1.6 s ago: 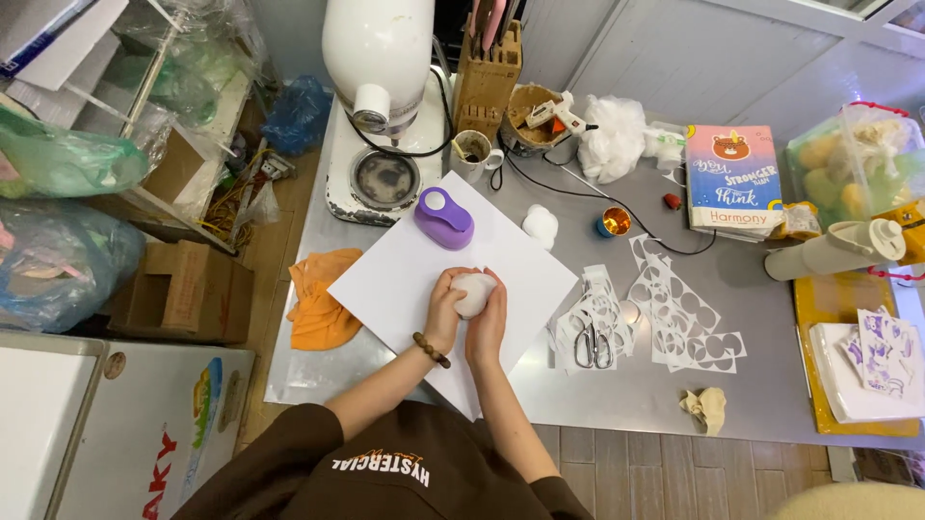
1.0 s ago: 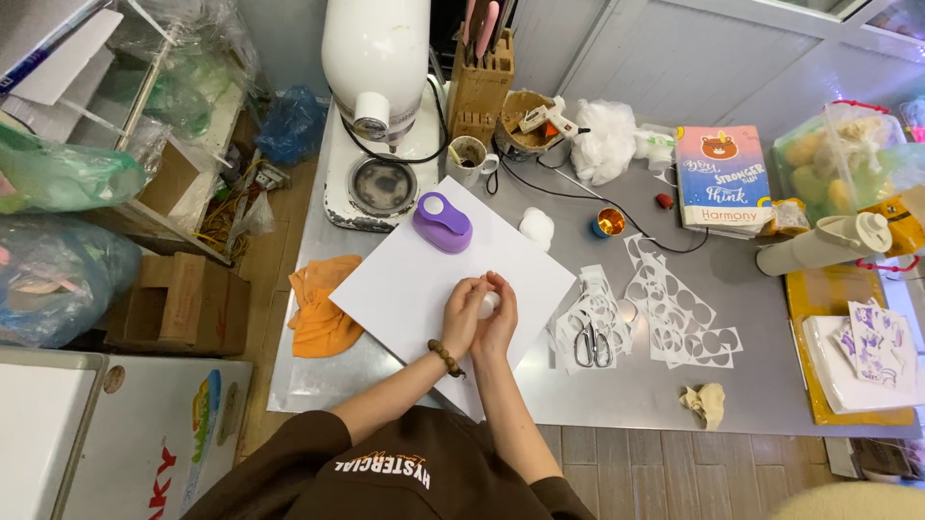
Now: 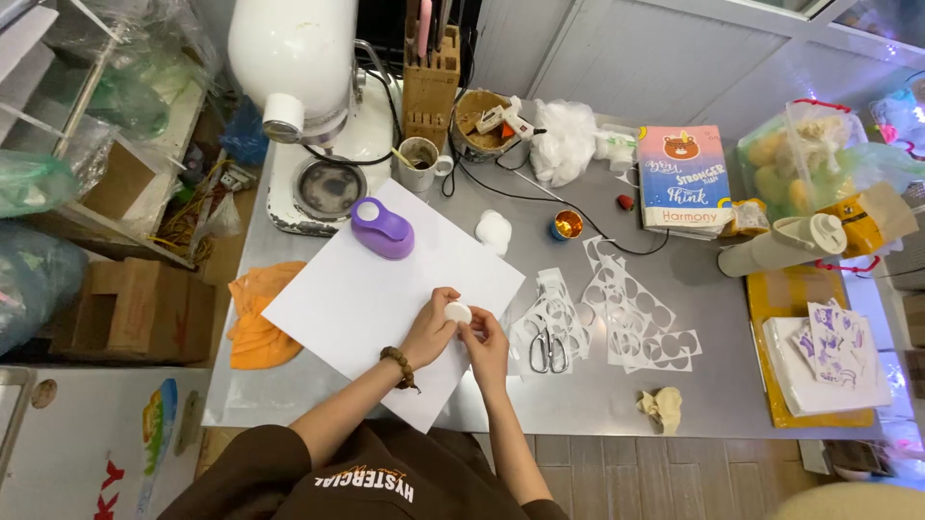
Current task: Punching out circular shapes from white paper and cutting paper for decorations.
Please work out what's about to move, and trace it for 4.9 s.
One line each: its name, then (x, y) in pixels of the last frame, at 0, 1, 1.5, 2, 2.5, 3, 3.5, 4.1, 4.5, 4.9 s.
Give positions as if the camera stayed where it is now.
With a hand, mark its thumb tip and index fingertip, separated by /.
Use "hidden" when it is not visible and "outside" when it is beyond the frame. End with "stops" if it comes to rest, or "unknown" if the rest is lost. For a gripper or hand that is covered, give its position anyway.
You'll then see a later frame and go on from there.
stack of white paper circles: (458, 312) (513, 234) (518, 228) (523, 223) (568, 222) (578, 214) (521, 254) (470, 311) (422, 358) (454, 395)
clear plastic box of paper circles: (617, 147) (617, 147) (617, 147) (617, 147) (617, 147) (617, 147) (616, 141) (533, 219) (494, 336) (504, 399)
clear lid with green label: (620, 147) (620, 147) (620, 147) (620, 147) (620, 147) (620, 147) (618, 142) (545, 221) (506, 336) (509, 403)
left hand: (449, 326)/(456, 297) (505, 226)/(505, 210) (508, 204)/(497, 220) (519, 208)/(509, 225) (564, 244)/(564, 216) (589, 218)/(595, 186) (521, 262)/(519, 232) (469, 318)/(467, 290) (420, 367)/(414, 337) (450, 402)/(456, 372)
right hand: (458, 324)/(467, 308) (504, 243)/(512, 235) (508, 239)/(516, 233) (524, 225)/(535, 213) (582, 203)/(574, 191) (589, 193)/(558, 187) (599, 147)/(650, 131) (545, 256)/(560, 182) (513, 373)/(502, 299) (530, 438)/(511, 369)

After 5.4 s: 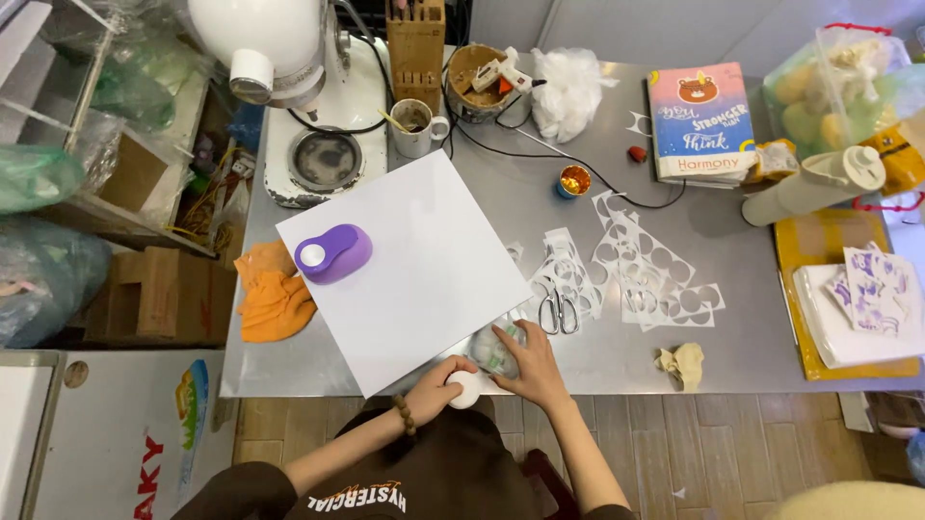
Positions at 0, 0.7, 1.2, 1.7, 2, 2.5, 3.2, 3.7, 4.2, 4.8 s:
stack of white paper circles: (462, 389) (460, 383) (467, 384) (481, 398) (484, 399) (492, 405) (491, 377) (505, 362) (503, 362) (490, 363)
clear plastic box of paper circles: (496, 348) (492, 342) (496, 346) (502, 347) (504, 347) (509, 353) (514, 353) (527, 349) (526, 352) (524, 363)
clear lid with green label: (500, 347) (591, 326) stops
left hand: (455, 390)/(473, 372) (462, 386)/(463, 360) (465, 390)/(463, 356) (481, 397)/(480, 367) (483, 398)/(483, 370) (493, 404)/(495, 377) (490, 379)/(488, 346) (497, 350)/(510, 323) (502, 374)/(505, 341) (487, 370)/(488, 337)
right hand: (496, 379)/(495, 328) (543, 339)/(538, 325) (504, 377)/(508, 373) (521, 371)/(519, 367) (533, 369)/(528, 365) (537, 376)/(526, 364) (526, 362)/(539, 348) (526, 360)/(546, 339) (526, 359)/(539, 341) (542, 370)/(540, 347)

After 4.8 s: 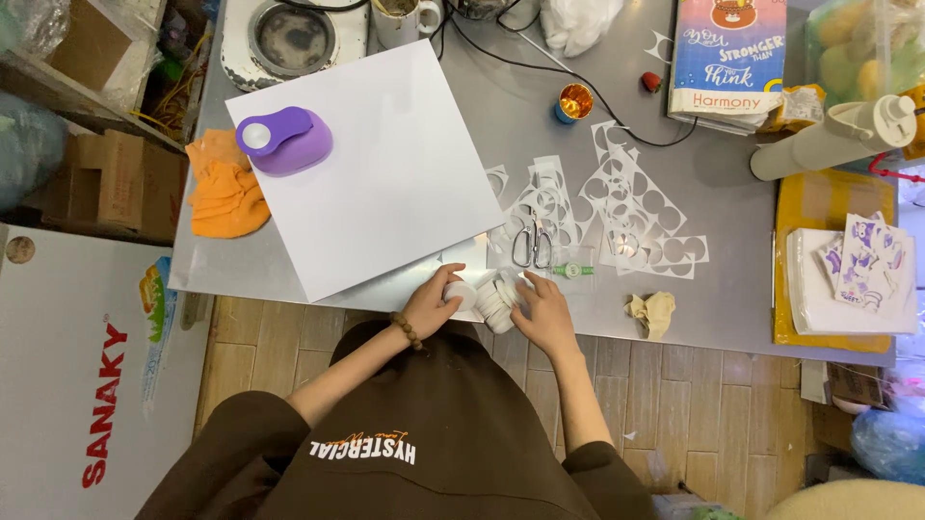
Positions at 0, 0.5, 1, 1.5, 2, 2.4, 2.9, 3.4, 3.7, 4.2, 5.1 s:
stack of white paper circles: (460, 296) (459, 298) (474, 281) (508, 276) (514, 287) (521, 293) hidden hidden hidden hidden hidden
clear plastic box of paper circles: (497, 302) (497, 304) (508, 300) (525, 310) (525, 310) (525, 310) (525, 310) (525, 310) (525, 310) (525, 310) (541, 301)
left hand: (456, 303)/(462, 269) (456, 304)/(463, 271) (474, 286)/(484, 257) (517, 271)/(523, 254) (521, 280)/(523, 253) (526, 307)/(542, 289) (517, 310)/(532, 299) (520, 319)/(532, 297) (517, 305)/(526, 274) (506, 302)/(515, 263) (522, 294)/(552, 285)
right hand: (514, 311)/(516, 288) (509, 301)/(511, 286) (527, 294)/(528, 286) (515, 290)/(511, 288) (531, 283)/(531, 262) (540, 276)/(519, 267) (546, 275)/(509, 257) (541, 278)/(507, 256) (538, 280)/(516, 263) (524, 278)/(505, 264) (577, 306)/(575, 292)

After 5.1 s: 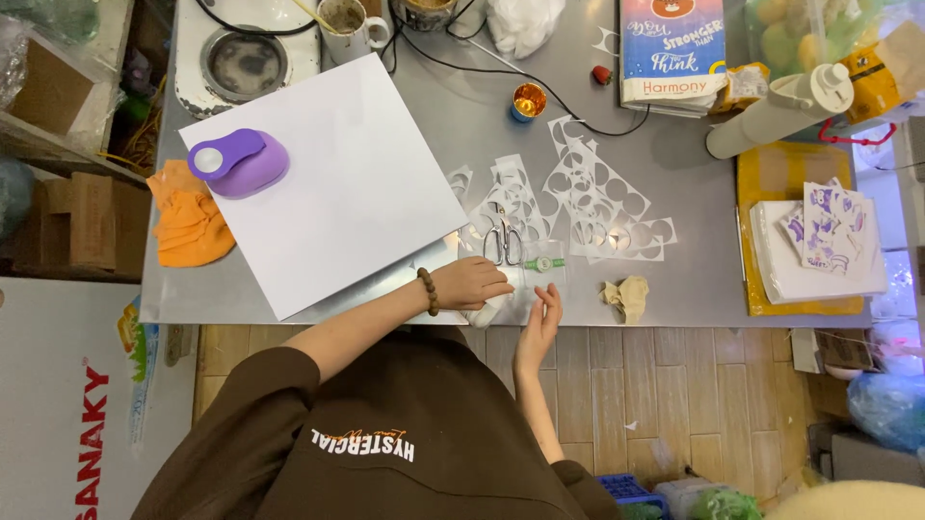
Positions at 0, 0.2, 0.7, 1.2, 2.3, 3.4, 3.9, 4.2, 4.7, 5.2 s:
left hand: (486, 296)/(513, 284) (477, 295)/(503, 282) (478, 289)/(499, 272) (475, 296)/(490, 273) (475, 328)/(504, 292) (464, 307)/(481, 283) (485, 320)/(488, 277) (492, 316)/(490, 277) (500, 324)/(492, 275) (486, 339)/(495, 302)
right hand: (539, 301)/(536, 288) (523, 313)/(522, 300) (479, 309)/(509, 296) (473, 314)/(502, 294) (478, 326)/(511, 283) (472, 325)/(480, 290) (499, 319)/(529, 283) (499, 320)/(526, 287) (501, 321)/(519, 287) (509, 314)/(515, 292)

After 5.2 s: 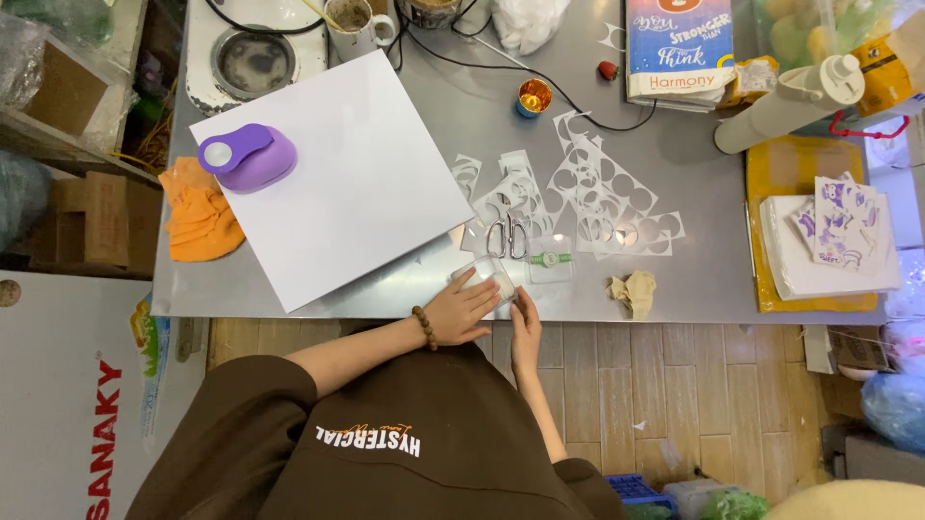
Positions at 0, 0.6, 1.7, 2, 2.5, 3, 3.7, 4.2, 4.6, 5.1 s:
clear plastic box of paper circles: (497, 289) (485, 292) (649, 294) (695, 257) (694, 237) stops
large white square board: (331, 179) (331, 179) (334, 190) (368, 176) stops
metal scissors: (506, 234) (506, 234) (506, 234) (548, 228) (596, 217) stops
white paper scraps with round holes: (515, 195) (515, 195) (515, 195) (560, 183) (597, 177) stops
thin white paper sheet: (791, 253) (791, 253) (791, 253) (791, 253) (791, 253) (791, 253) (789, 247) (788, 238) (792, 229) (785, 228)
left hand: (491, 332)/(500, 295) (451, 293)/(485, 280) (486, 264)/(477, 230) (568, 242)/(547, 188) (591, 223)/(563, 171) (571, 252)/(568, 217) (567, 254)/(577, 240) (567, 254)/(576, 244) (575, 257)/(584, 248) (581, 258)/(589, 250)
right hand: (514, 309)/(521, 287) (508, 297)/(522, 280) (674, 323)/(666, 323) (712, 285)/(702, 286) (777, 281)/(809, 273) (790, 271)/(798, 279) (783, 259)/(801, 252) (797, 257)/(798, 266) (789, 245)/(790, 248) (766, 259)/(767, 258)

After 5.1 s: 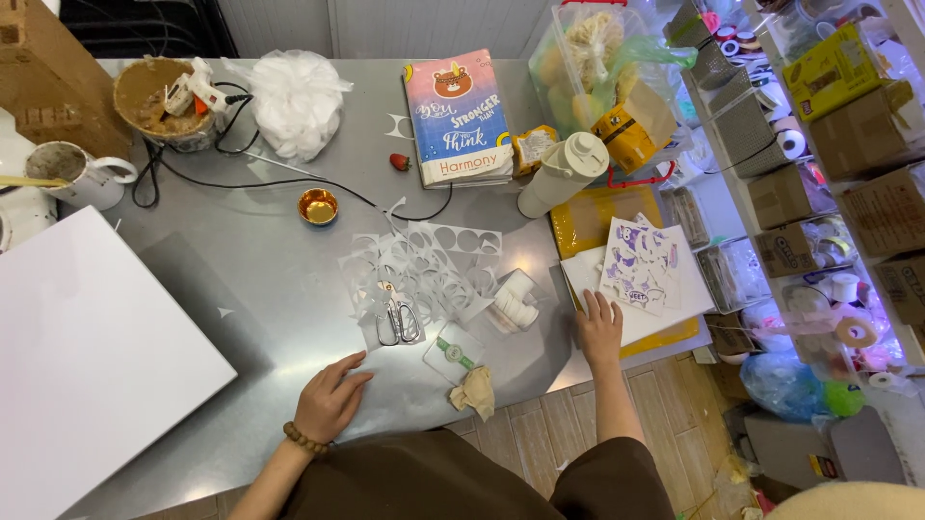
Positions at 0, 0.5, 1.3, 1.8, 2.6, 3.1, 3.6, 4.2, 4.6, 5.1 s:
thin white paper sheet: (596, 280) (590, 274) (585, 276) (587, 283) (449, 331) (285, 369) (107, 385) (133, 366) (146, 365) (201, 359)
purple cartoon sticker sheets: (640, 264) (637, 261) (635, 269) (634, 286) (634, 286) (634, 286) hidden hidden hidden hidden
left hand: (363, 384)/(369, 374) (363, 390)/(370, 380) (366, 392)/(373, 382) (377, 391)/(385, 382) (405, 330)/(401, 319) (146, 393)/(156, 389) outside outside outside/(15, 374) outside
right hand: (581, 317)/(582, 316) (588, 305)/(598, 303) (589, 316)/(592, 302) (585, 322)/(584, 309) (440, 380)/(459, 347) (385, 334)/(406, 325) (231, 375)/(242, 356) (229, 378)/(245, 371) (261, 368)/(275, 362) (266, 373)/(280, 370)

